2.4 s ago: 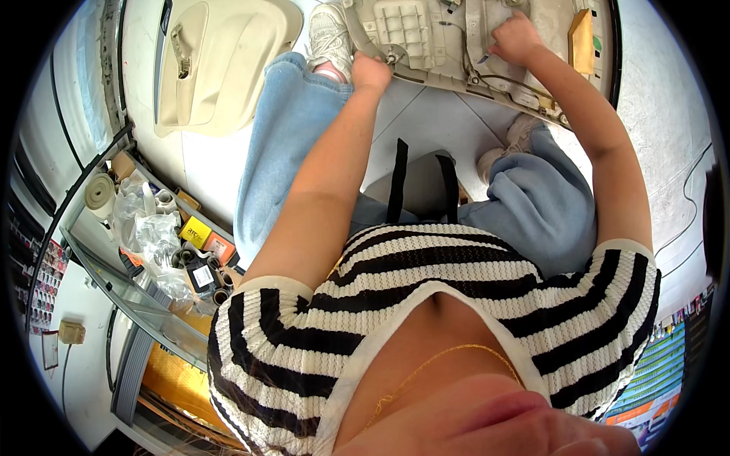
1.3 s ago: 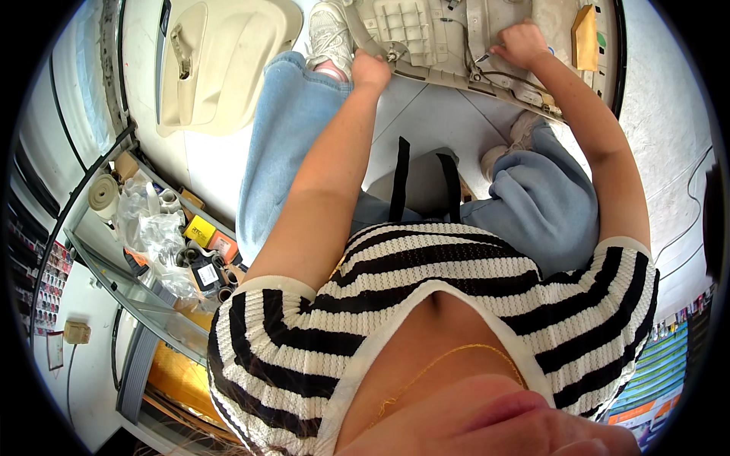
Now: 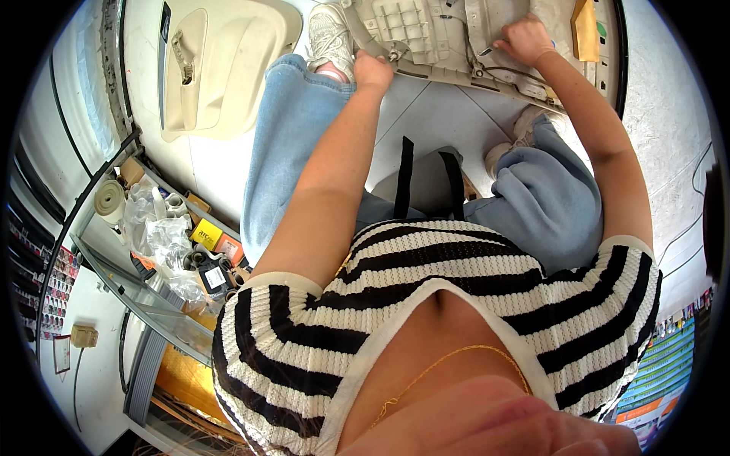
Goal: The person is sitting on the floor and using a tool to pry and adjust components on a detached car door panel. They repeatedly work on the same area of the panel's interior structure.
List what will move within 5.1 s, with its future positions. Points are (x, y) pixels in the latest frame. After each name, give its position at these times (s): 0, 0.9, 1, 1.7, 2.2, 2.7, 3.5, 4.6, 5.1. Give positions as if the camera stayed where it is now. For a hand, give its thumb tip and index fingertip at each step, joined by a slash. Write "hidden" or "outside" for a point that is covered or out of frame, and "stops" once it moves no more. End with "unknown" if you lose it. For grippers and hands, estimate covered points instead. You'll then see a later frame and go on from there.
beige car door panel with yellow foam blocks: (479, 30) (480, 28) (481, 26) (475, 24) (474, 26) (480, 44) (479, 44) (473, 29) (479, 45)
small metal prying tool: (487, 50) (488, 48) (489, 47) (485, 46) (483, 46) (470, 42) hidden (485, 46) (484, 45)
right hand: (497, 42)/(515, 41) (505, 38)/(513, 35) (505, 35)/(512, 34) (490, 31)/(498, 28) (487, 30)/(492, 27) (477, 30)/(482, 28) (472, 34)/(474, 26) (487, 33)/(493, 29) (466, 30)/(470, 28)

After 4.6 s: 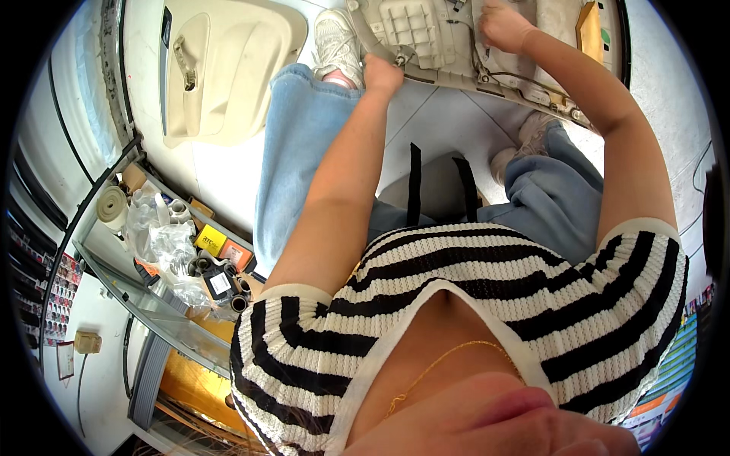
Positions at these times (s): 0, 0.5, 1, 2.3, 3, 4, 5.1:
beige car door panel with yellow foam blocks: (477, 34) (483, 51) (473, 31) (471, 34) hidden (480, 32) (480, 35)
right hand: (491, 39)/(496, 34) (470, 35)/(473, 34) (490, 40)/(497, 33) (482, 34)/(486, 29) (473, 33)/(477, 31) (500, 39)/(508, 31) (501, 40)/(513, 33)

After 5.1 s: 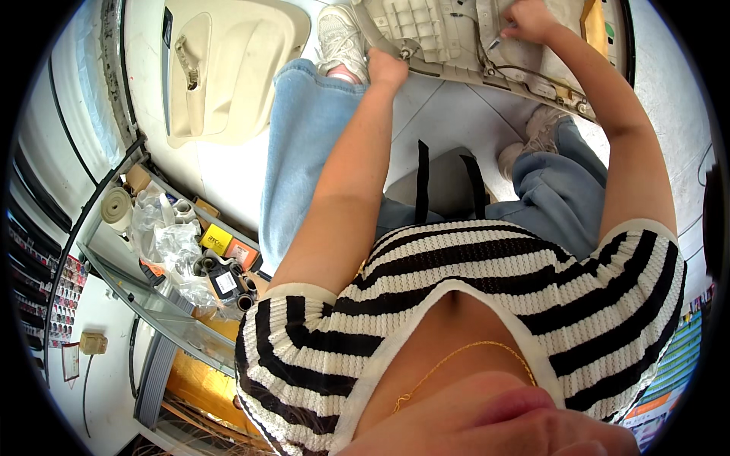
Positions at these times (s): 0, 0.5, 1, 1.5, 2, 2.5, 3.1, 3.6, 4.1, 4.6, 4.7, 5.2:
small metal prying tool: (495, 42) (497, 46) (517, 44) (523, 56) (519, 62) (519, 63) (520, 65) stops
left hand: (399, 60)/(377, 53) (399, 59)/(377, 52) (398, 58)/(376, 50) (387, 51)/(368, 44) (380, 45)/(360, 44) (386, 47)/(362, 47) (387, 48)/(363, 48) unknown
right hand: (506, 35)/(518, 27) (509, 39)/(520, 30) (534, 38)/(547, 33) (533, 44)/(537, 37) (521, 53)/(524, 40) (522, 51)/(528, 42) (523, 53)/(529, 43) (523, 54)/(531, 43) (522, 57)/(531, 47) (520, 56)/(526, 48) (521, 55)/(527, 47) (515, 47)/(519, 40)

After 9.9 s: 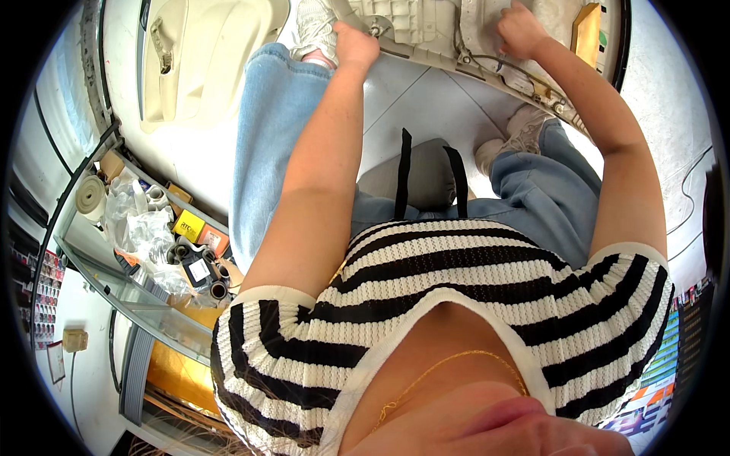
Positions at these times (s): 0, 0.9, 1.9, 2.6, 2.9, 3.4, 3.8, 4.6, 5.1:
beige car door panel with yellow foam blocks: (481, 25) (469, 24) (475, 26) (477, 27) (478, 28) (465, 25) (475, 24) (467, 22) outside
right hand: (505, 43)/(510, 38) (493, 41)/(495, 34) (501, 44)/(500, 36) (505, 47)/(507, 37) (509, 46)/(512, 39) (496, 50)/(491, 39) (500, 44)/(501, 34) (491, 43)/(490, 36) (486, 50)/(486, 39)

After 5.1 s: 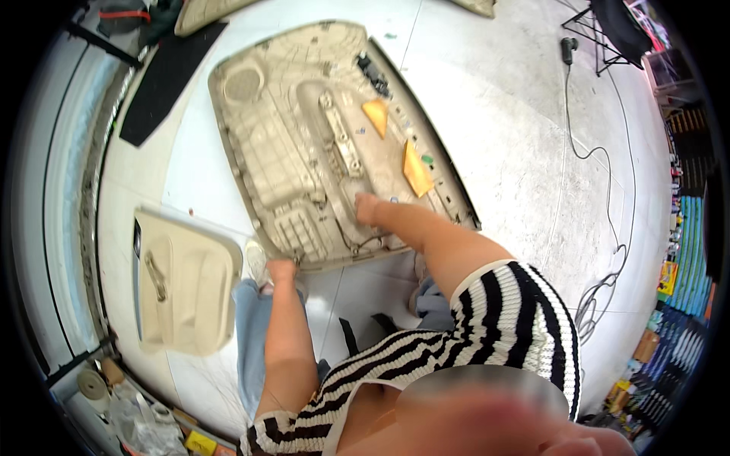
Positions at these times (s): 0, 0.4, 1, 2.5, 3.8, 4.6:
beige car door panel with yellow foam blocks: (336, 148) (345, 161) (345, 161) (348, 192) stops
left hand: (285, 262)/(275, 257) (168, 248)/(162, 235) (224, 275)/(220, 272) (315, 260)/(322, 271) stops

